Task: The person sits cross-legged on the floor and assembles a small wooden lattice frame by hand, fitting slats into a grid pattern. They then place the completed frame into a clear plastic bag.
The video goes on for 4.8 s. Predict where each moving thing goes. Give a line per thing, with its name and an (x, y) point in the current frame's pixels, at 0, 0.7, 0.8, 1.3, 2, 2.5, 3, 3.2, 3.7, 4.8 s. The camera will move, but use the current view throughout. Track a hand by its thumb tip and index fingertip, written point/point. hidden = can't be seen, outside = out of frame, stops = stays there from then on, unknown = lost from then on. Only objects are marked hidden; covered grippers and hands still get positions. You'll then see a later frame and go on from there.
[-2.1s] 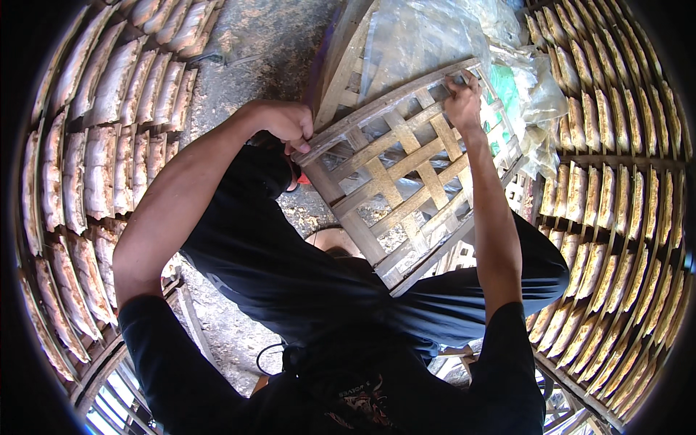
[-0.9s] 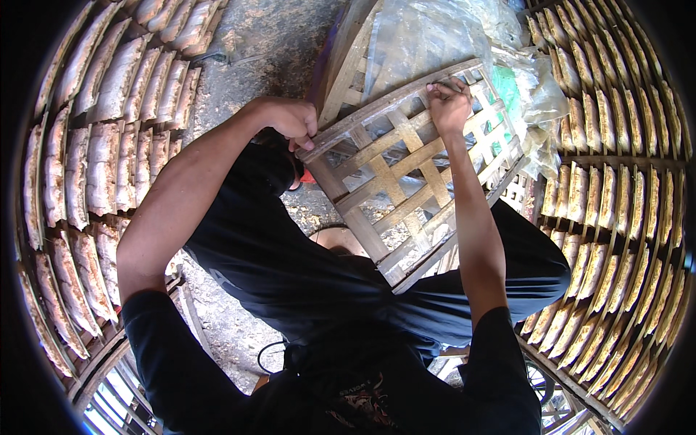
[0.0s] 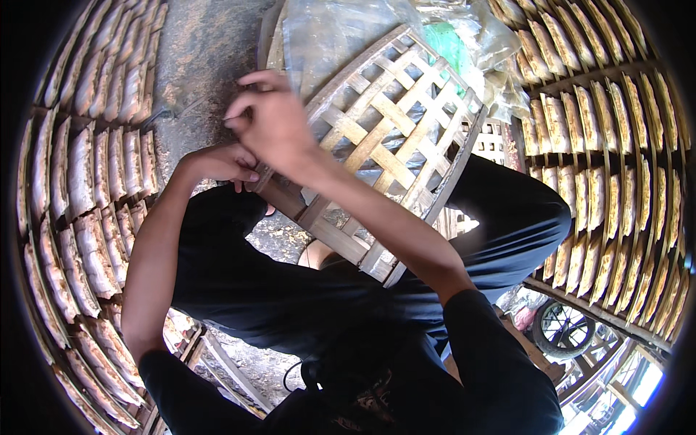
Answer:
right hand: (243, 122)/(235, 117) (478, 157)/(476, 136) (476, 149)/(478, 132) (496, 138)/(494, 133) (484, 140)/(479, 123) (474, 142)/(469, 135) (474, 146)/(470, 136) (473, 147)/(470, 137) (473, 150)/(468, 140) (474, 162)/(461, 156)

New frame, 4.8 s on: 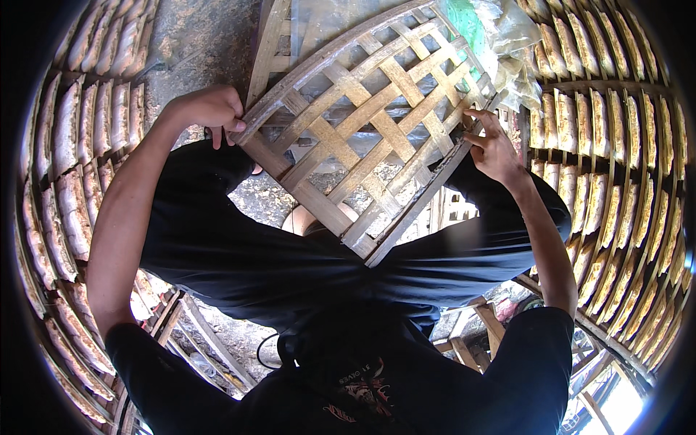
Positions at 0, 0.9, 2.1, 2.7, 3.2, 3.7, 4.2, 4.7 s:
right hand: (479, 145)/(467, 137) (445, 185)/(437, 173) (494, 154)/(493, 148) (438, 181)/(437, 176) (453, 162)/(453, 162) (512, 153)/(506, 143) (445, 211)/(445, 192) (430, 204)/(431, 190)

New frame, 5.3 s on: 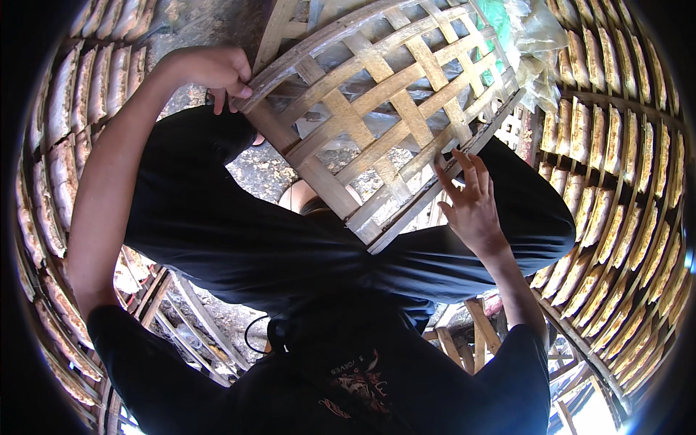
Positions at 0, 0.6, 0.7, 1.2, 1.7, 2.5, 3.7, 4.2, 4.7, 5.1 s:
woven bamboo lattice tray: (389, 104) (390, 104) (389, 105) (388, 106) (386, 103) (387, 108) (475, 88) (522, 17) outside (316, 28)
left hand: (245, 92)/(236, 101) (246, 92)/(236, 100) (245, 92)/(235, 100) (247, 92)/(236, 101) (248, 93)/(237, 101) (244, 92)/(236, 100) (267, 91)/(274, 84) outside outside (234, 8)/(245, 16)
right hand: (446, 202)/(442, 167) (441, 199)/(439, 182) (441, 198)/(438, 183) (429, 194)/(438, 184) (438, 183)/(439, 184) (479, 181)/(482, 178) (592, 162)/(572, 156) outside/(551, 6) outside (430, 124)/(421, 137)

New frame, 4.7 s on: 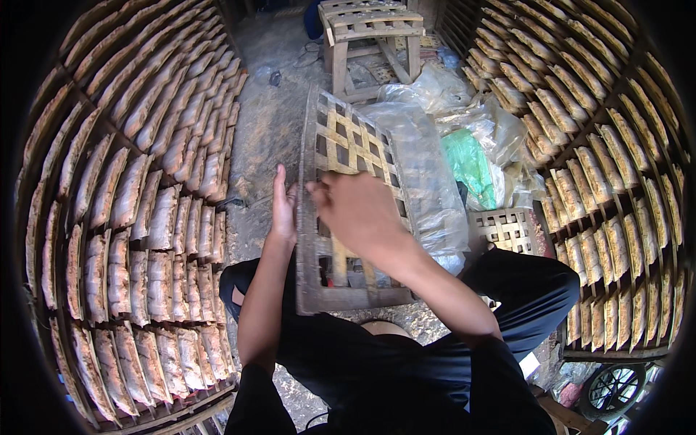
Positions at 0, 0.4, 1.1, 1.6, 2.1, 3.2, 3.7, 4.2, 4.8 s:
woven bamboo lattice tray: (353, 196) (350, 213) (385, 183) (485, 154) (488, 159) (443, 166) (387, 178) (396, 177) (390, 180)
clear greyish plastic sheet: (419, 179) (419, 179) (402, 191) (394, 197) (395, 200) (378, 204) (424, 238) stops
left hand: (279, 166)/(319, 166) (303, 202)/(308, 206) (303, 174)/(314, 177) (355, 229)/(344, 239) (347, 228)/(342, 232) (338, 232)/(336, 238) (311, 210)/(311, 213) (339, 212)/(328, 212) (335, 220)/(326, 223)
right hand: (330, 193)/(337, 196) (437, 258)/(437, 271) (479, 218)/(468, 230) (545, 204)/(534, 204) (543, 211)/(533, 211) (508, 210)/(499, 209) (455, 208)/(457, 224) (456, 195)/(457, 202) (446, 194)/(444, 203)

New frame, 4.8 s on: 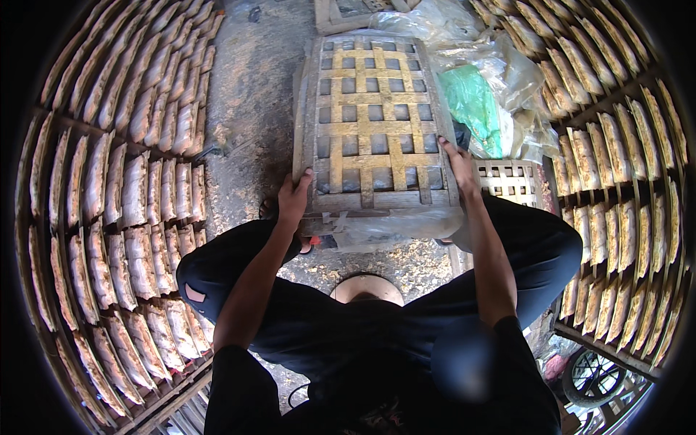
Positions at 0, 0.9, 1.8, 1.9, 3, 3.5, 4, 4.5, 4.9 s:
translucent yellowish plastic sheet: (522, 87) (522, 87) (518, 127) (526, 130) (519, 97) (511, 99) (515, 92) (501, 76) (498, 80)
left hand: (309, 171)/(301, 172) (246, 155)/(249, 152) (313, 330)/(321, 324) (310, 329)/(320, 322) (344, 293)/(350, 295) (342, 292)/(346, 296) (343, 284)/(347, 289) (347, 280)/(352, 283) (373, 284)/(382, 284)
right hand: (441, 139)/(440, 147) (562, 273)/(549, 275) (506, 149)/(512, 158) (508, 149)/(515, 156) (528, 102)/(539, 107) (515, 98)/(519, 103) (516, 79)/(531, 81) (498, 94)/(497, 89) (495, 109)/(494, 105)

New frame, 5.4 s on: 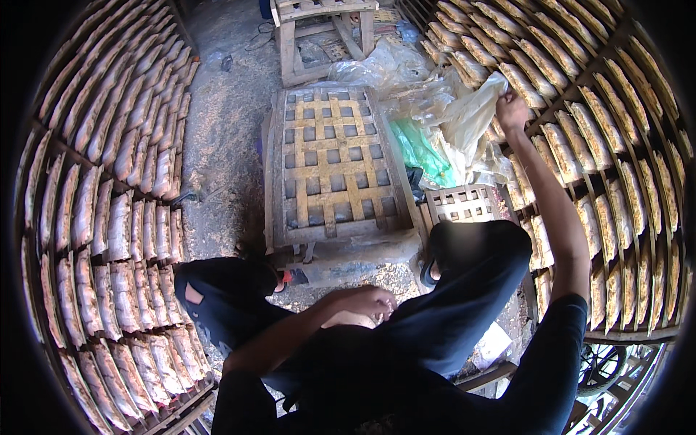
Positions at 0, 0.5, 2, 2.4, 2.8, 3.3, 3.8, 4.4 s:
translucent yellowish plastic sheet: (468, 122) (506, 137) (436, 148) (371, 153) (345, 207) (329, 226) stops
left hand: (389, 309)/(394, 308) (458, 184)/(475, 197) (372, 60)/(365, 41) (250, 94)/(253, 66) (235, 250)/(216, 248) (298, 295)/(295, 292) stops
right hand: (500, 93)/(503, 95) (564, 82)/(564, 86) (498, 180)/(494, 184) (435, 248)/(441, 243) (343, 300)/(345, 294) (359, 287)/(363, 286) (329, 282)/(321, 288) (343, 279)/(331, 285)

